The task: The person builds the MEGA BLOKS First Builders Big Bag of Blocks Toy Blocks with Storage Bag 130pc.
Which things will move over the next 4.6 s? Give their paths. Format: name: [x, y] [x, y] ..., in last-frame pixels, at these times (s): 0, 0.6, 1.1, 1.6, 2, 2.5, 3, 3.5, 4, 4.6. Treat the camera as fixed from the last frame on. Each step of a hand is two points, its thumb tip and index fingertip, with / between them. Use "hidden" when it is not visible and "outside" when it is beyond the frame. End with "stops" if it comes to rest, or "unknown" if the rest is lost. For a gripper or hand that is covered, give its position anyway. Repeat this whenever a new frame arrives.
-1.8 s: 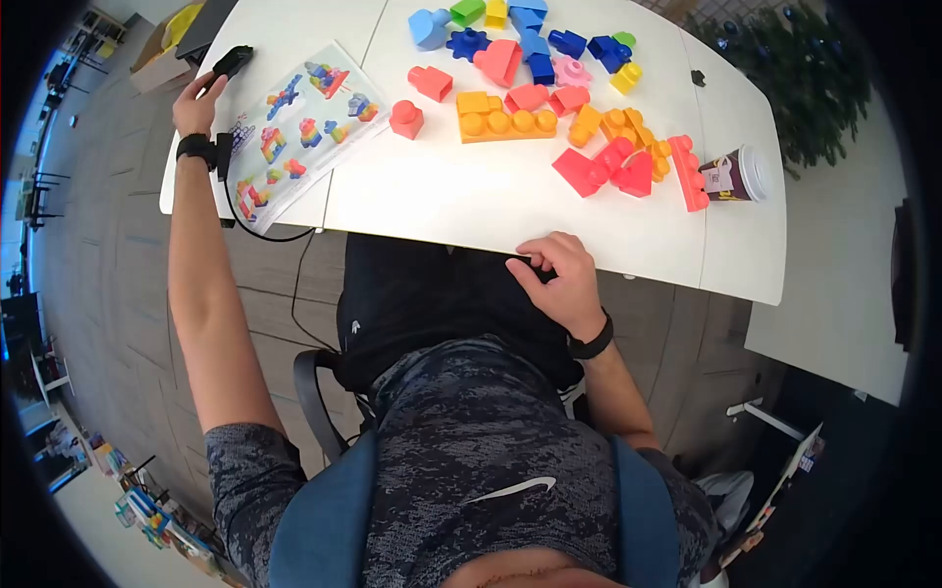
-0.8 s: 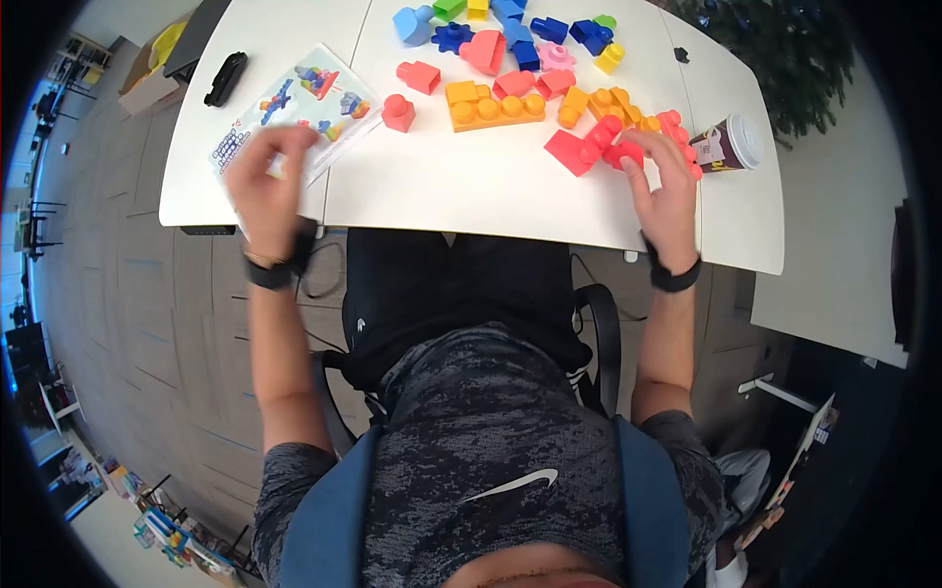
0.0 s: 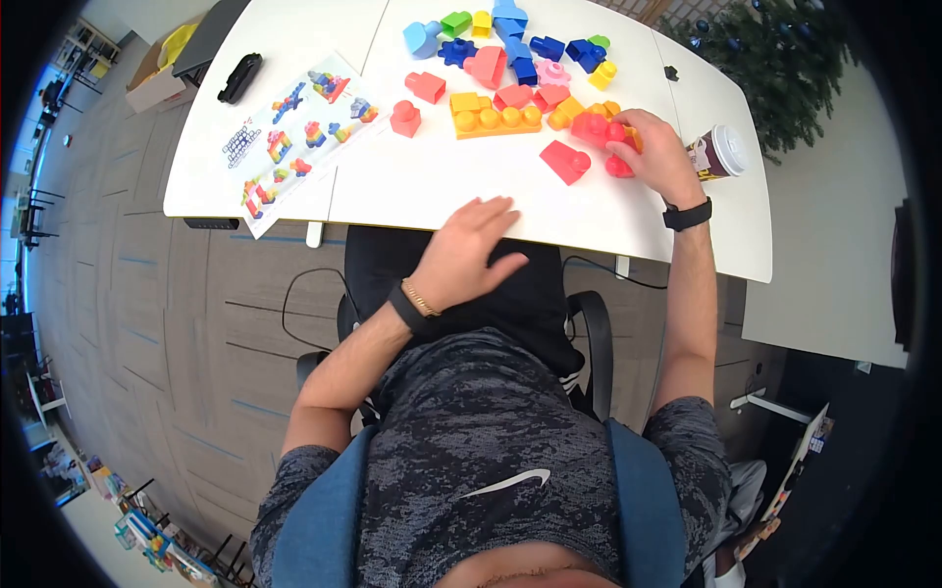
salmon single-stud block: [405, 119] [405, 119] [405, 119] [405, 119] [405, 119] [406, 118] [454, 116] [456, 121] [462, 133] [462, 133]
salmon single-stud block: [512, 97] [512, 97] [512, 97] [512, 97] [512, 97] [510, 98] [517, 76] [485, 116] [488, 131] [488, 131]
red sloped block: [565, 162] [580, 147] stops
left hand: [519, 257]/[515, 209] [594, 231]/[594, 165] [490, 168]/[470, 110] [485, 181]/[470, 121] [475, 180]/[461, 118] [410, 117]/[394, 89] [445, 119]/[459, 83] [444, 129]/[457, 94] [438, 126]/[421, 79] [424, 97]/[430, 76]
right hand: [614, 140]/[619, 118] [620, 135]/[622, 113] [531, 139]/[528, 106] [528, 168]/[534, 123] [519, 173]/[526, 127] [521, 93]/[510, 72] [515, 88]/[516, 63] [485, 124]/[483, 102] [518, 69]/[531, 60] [534, 88]/[544, 81]

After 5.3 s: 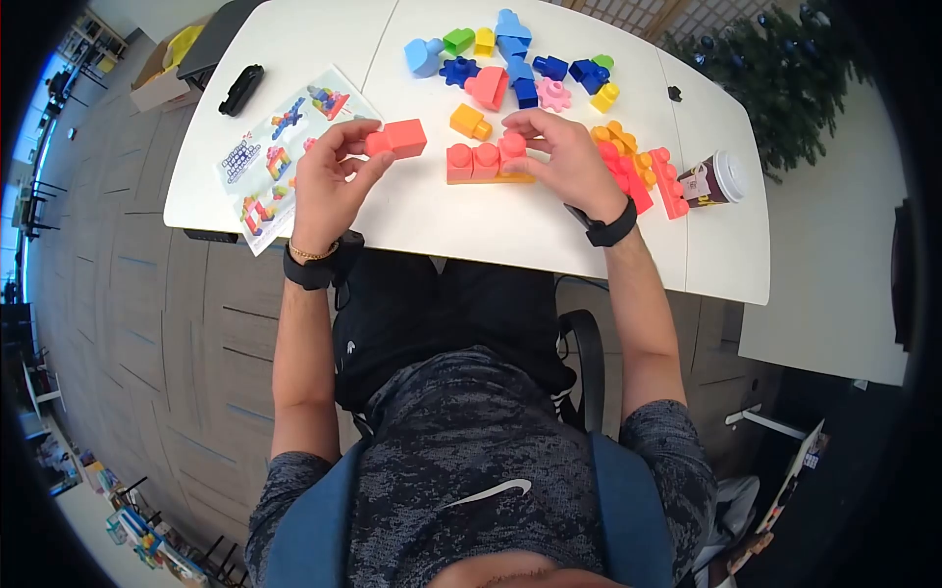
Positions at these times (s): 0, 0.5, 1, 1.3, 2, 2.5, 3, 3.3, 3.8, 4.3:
salmon single-stud block: [397, 140] [490, 215] [536, 148] stops
red two-stud block: [611, 159] [611, 159] [611, 159] [611, 159] [611, 159] [611, 159] [609, 162] [605, 158] [512, 195] [492, 182]
left hand: [389, 149]/[378, 121] [473, 214]/[484, 183] [465, 167]/[455, 132] [460, 163]/[455, 137] [466, 167]/[462, 139] [453, 217]/[420, 150] [460, 244]/[427, 171] [458, 245]/[422, 173] [451, 219]/[411, 139] [467, 205]/[440, 134]
right hand: [506, 160]/[507, 123] [501, 234]/[501, 163] [529, 161]/[538, 134] [526, 159]/[536, 131] [517, 165]/[524, 145] [649, 174]/[662, 161] [621, 155]/[626, 141] [618, 158]/[620, 141] [533, 206]/[541, 180] [527, 199]/[551, 130]

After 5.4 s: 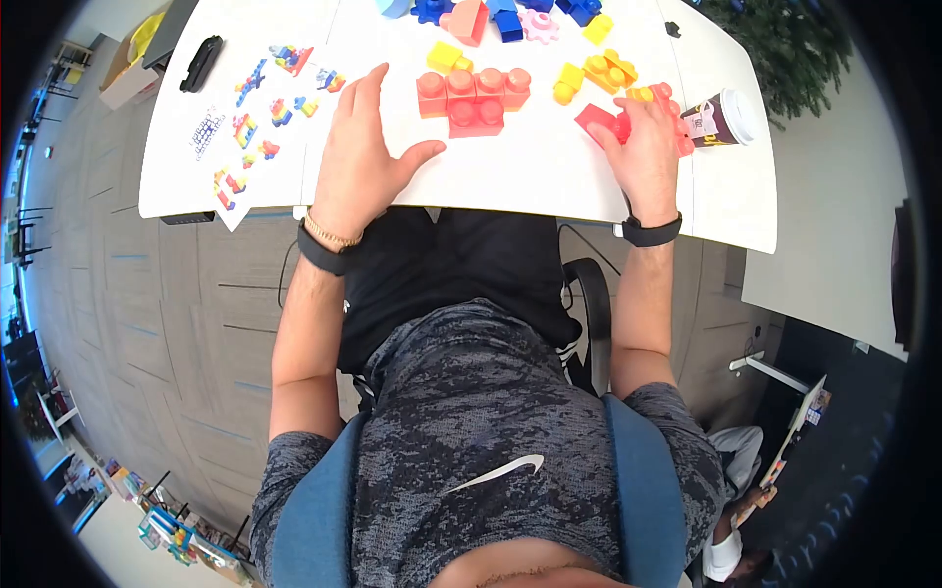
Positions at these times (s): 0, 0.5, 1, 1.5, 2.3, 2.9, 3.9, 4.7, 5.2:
red sloped block: [601, 123] [490, 202] [421, 172] [413, 133] [416, 130] stops
red sloped block: [632, 133] [632, 133] [632, 133] [628, 144] [614, 147] [538, 135] [520, 116] stops
left hand: [433, 141]/[389, 65] [475, 229]/[479, 186] [418, 185]/[415, 151] [404, 142]/[404, 112] [408, 138]/[408, 110] [427, 130]/[413, 64] [414, 150]/[394, 69] [392, 195]/[367, 134] [392, 187]/[359, 134]
right hand: [597, 126]/[621, 101] [496, 215]/[493, 179] [541, 158]/[562, 123] [623, 164]/[637, 131] [615, 147]/[632, 112] [555, 152]/[572, 119] [598, 108]/[625, 80] [669, 141]/[687, 123] [675, 158]/[687, 152]

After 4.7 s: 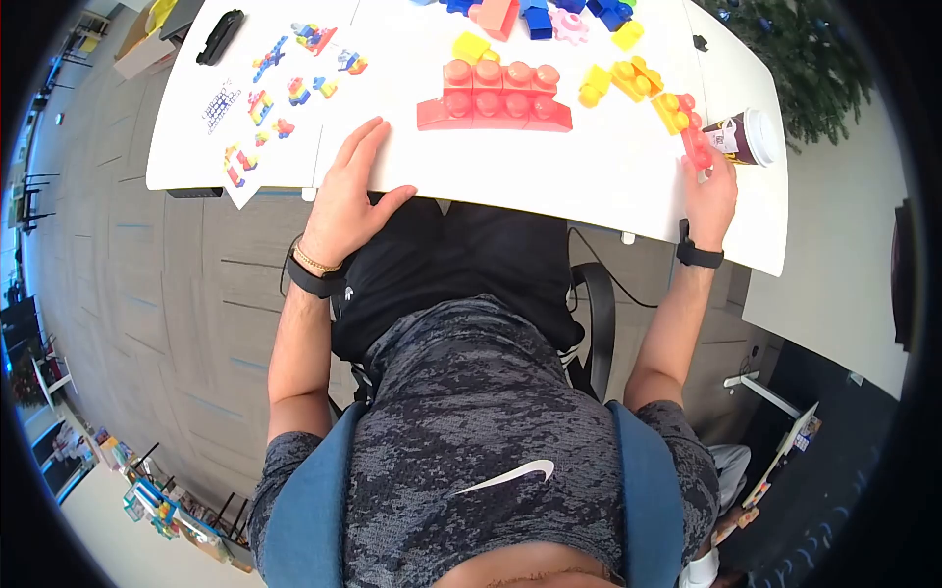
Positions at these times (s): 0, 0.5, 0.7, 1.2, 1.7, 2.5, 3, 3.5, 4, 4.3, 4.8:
red two-stud block: [502, 109] [502, 109] [502, 109] [502, 109] [502, 109] [502, 109] [501, 122] [504, 123] [501, 118] [507, 124] [496, 135]
red sloped block: [446, 110] [446, 110] [446, 110] [446, 110] [446, 110] [446, 110] [436, 113] [468, 122] [435, 105] [441, 109] [431, 127]
red sloped block: [551, 113] [551, 113] [551, 113] [551, 113] [551, 113] [551, 113] [548, 125] [547, 126] [547, 123] [553, 128] [554, 135]
long salmon four-stud block: [696, 146] [691, 152] [708, 151] [517, 128] [494, 96] [505, 94] [507, 97] [509, 103] [506, 102] [510, 104] [499, 107]
left hand: [408, 184]/[387, 120] [408, 176]/[379, 119] [410, 175]/[379, 118] [446, 152]/[450, 110] [446, 105]/[445, 77] [465, 87]/[454, 55] [463, 80]/[457, 54] [463, 91]/[464, 47] [460, 89]/[462, 57] [463, 90]/[467, 59] [477, 167]/[478, 156]
right hand: [689, 155]/[709, 138] [694, 173]/[706, 168] [711, 184]/[725, 178] [575, 143]/[577, 116] [552, 110]/[551, 85] [555, 85]/[551, 63] [556, 88]/[549, 64] [556, 97]/[549, 65] [555, 94]/[549, 69] [559, 98]/[552, 68] [626, 88]/[619, 54]

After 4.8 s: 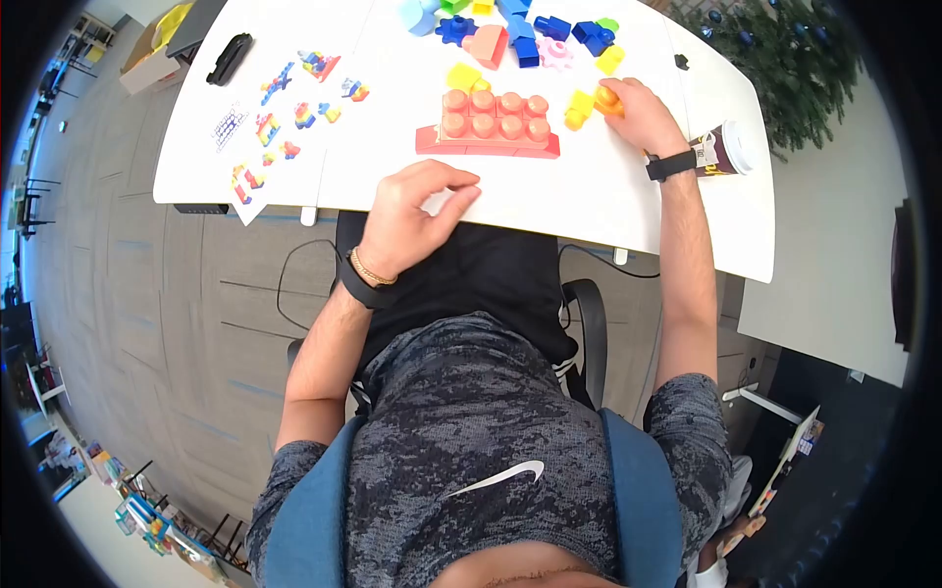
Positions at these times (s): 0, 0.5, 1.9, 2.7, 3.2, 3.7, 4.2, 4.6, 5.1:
yellow two-stud block: [608, 101] [623, 85] [421, 206] [467, 183] [488, 119] [487, 130] stops
yellow two-stud block: [632, 93] [639, 91] [534, 112] [516, 129] stops
yellow two-stud block: [646, 134] [646, 134] [646, 134] [646, 134] [646, 134] [633, 117] [615, 96] [491, 95] [504, 99]
left hand: [470, 186]/[471, 176] [502, 237]/[504, 228] [398, 175]/[444, 173] [439, 136]/[500, 160] [470, 156]/[462, 84] [462, 153]/[459, 87] stops
right hand: [609, 110]/[602, 78] [618, 92]/[630, 62] [525, 137]/[532, 79] [457, 222]/[453, 138] [480, 141]/[489, 96] [559, 74]/[561, 35] [609, 105]/[612, 75] [506, 103]/[489, 71] [502, 108]/[486, 80]

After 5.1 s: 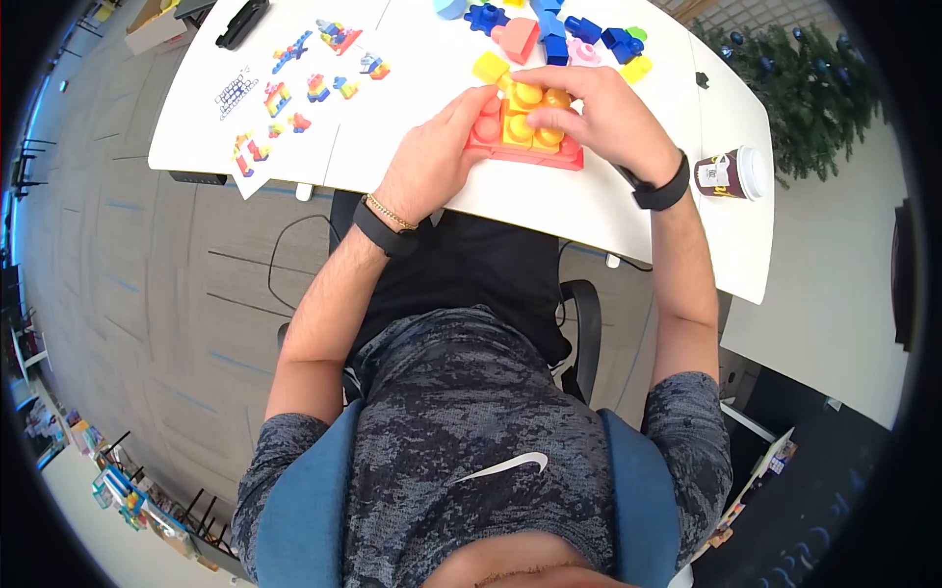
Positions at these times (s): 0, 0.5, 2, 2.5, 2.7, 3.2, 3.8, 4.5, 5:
light blue rounded block with peg: [450, 7] [450, 7] [450, 7] outside outside [424, 42] [426, 124] [423, 97] [432, 70]
dark blue gear piece: [486, 18] [486, 18] [486, 18] [486, 18] [486, 18] [486, 18] [479, 17] outside [502, 44]
left hand: [490, 145]/[493, 85] [483, 147]/[486, 88] [482, 149]/[469, 67] [471, 13]/outside outside [404, 23]/[417, 15] [396, 120]/[414, 105] [394, 107]/[407, 88] [428, 90]/[410, 58]
right hand: [534, 106]/[520, 75] [604, 25]/[615, 6] [600, 59]/[607, 41] [600, 60]/[604, 43] [604, 60]/[608, 43] [605, 64]/[604, 43] [470, 26]/[463, 2] outside [494, 80]/[501, 28]

